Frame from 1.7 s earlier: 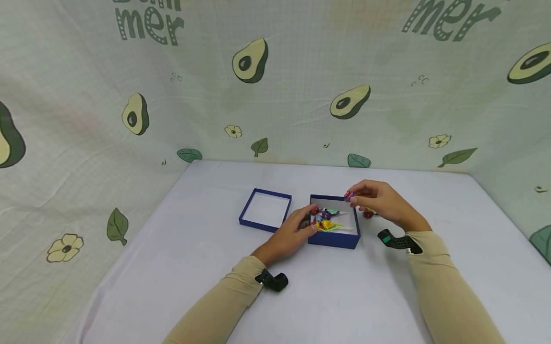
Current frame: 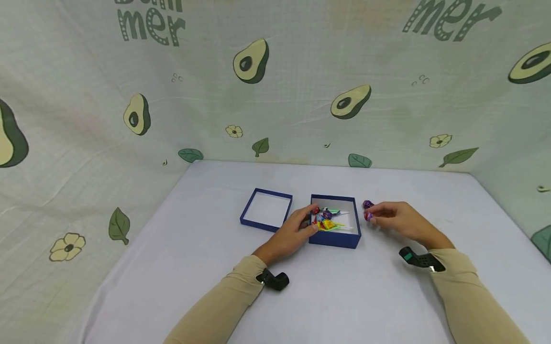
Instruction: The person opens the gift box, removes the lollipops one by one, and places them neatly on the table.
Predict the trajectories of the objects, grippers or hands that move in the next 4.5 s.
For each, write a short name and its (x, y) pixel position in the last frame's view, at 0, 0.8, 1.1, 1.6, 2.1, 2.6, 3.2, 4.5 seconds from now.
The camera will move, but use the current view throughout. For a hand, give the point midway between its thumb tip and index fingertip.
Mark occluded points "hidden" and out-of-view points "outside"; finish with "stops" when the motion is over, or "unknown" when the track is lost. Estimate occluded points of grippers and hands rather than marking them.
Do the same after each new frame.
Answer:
right hand: (374, 219) (374, 221) (375, 222) (378, 223) (387, 223) (391, 223) (395, 221) (378, 218)

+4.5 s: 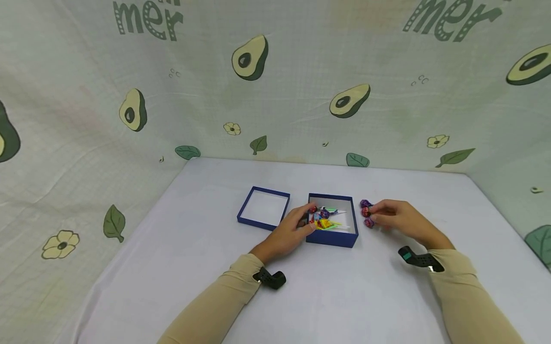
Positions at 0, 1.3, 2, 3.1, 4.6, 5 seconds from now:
right hand: (376, 218) (380, 209) (377, 221) (377, 225) (365, 212) (356, 205)

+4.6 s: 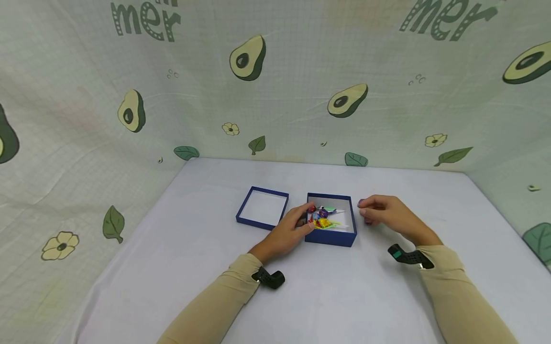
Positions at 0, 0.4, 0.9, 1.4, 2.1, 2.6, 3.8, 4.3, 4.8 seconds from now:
right hand: (363, 211) (355, 205) (340, 198) (332, 203) (329, 214) (330, 218) (328, 226) stops

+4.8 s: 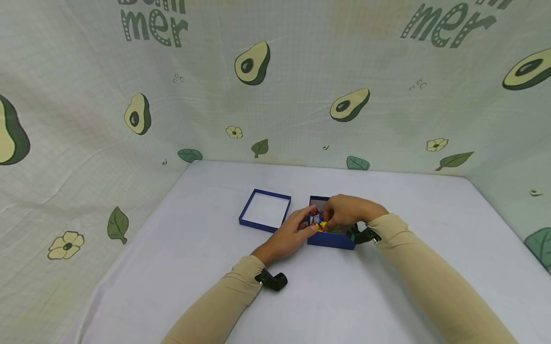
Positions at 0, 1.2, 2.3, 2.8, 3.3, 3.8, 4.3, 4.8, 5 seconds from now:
yellow and red lollipop: (323, 225) (322, 209) (328, 195) (332, 196) (340, 202) (352, 207) (365, 212) (370, 218) (376, 219)
right hand: (329, 231) (328, 214) (332, 197) (336, 198) (344, 205) (355, 210) (368, 215) (374, 220) (380, 223)

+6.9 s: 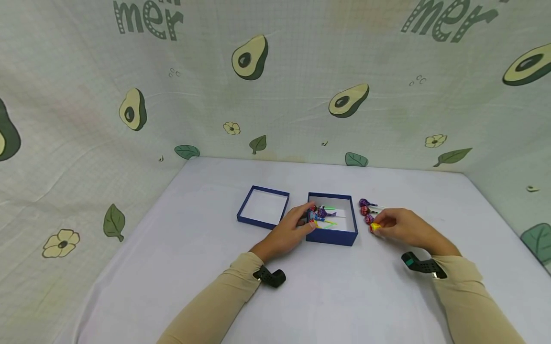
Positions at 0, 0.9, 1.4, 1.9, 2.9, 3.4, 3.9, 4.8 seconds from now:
right hand: (379, 232) (383, 231) (383, 230) (384, 230) (379, 218) (376, 216) (373, 214) (359, 206)

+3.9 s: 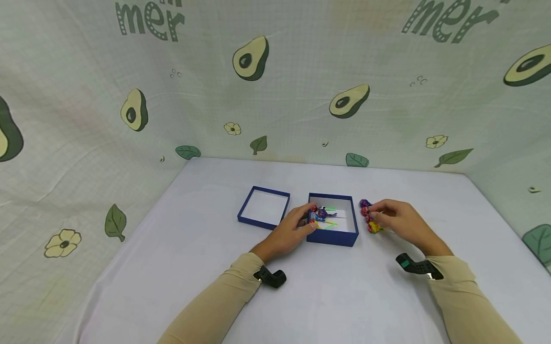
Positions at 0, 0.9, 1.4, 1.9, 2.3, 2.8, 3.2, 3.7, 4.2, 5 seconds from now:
right hand: (374, 215) (359, 207) (342, 200) (335, 202) (331, 207) (327, 211) (327, 214) (325, 218) (325, 219) (326, 211)

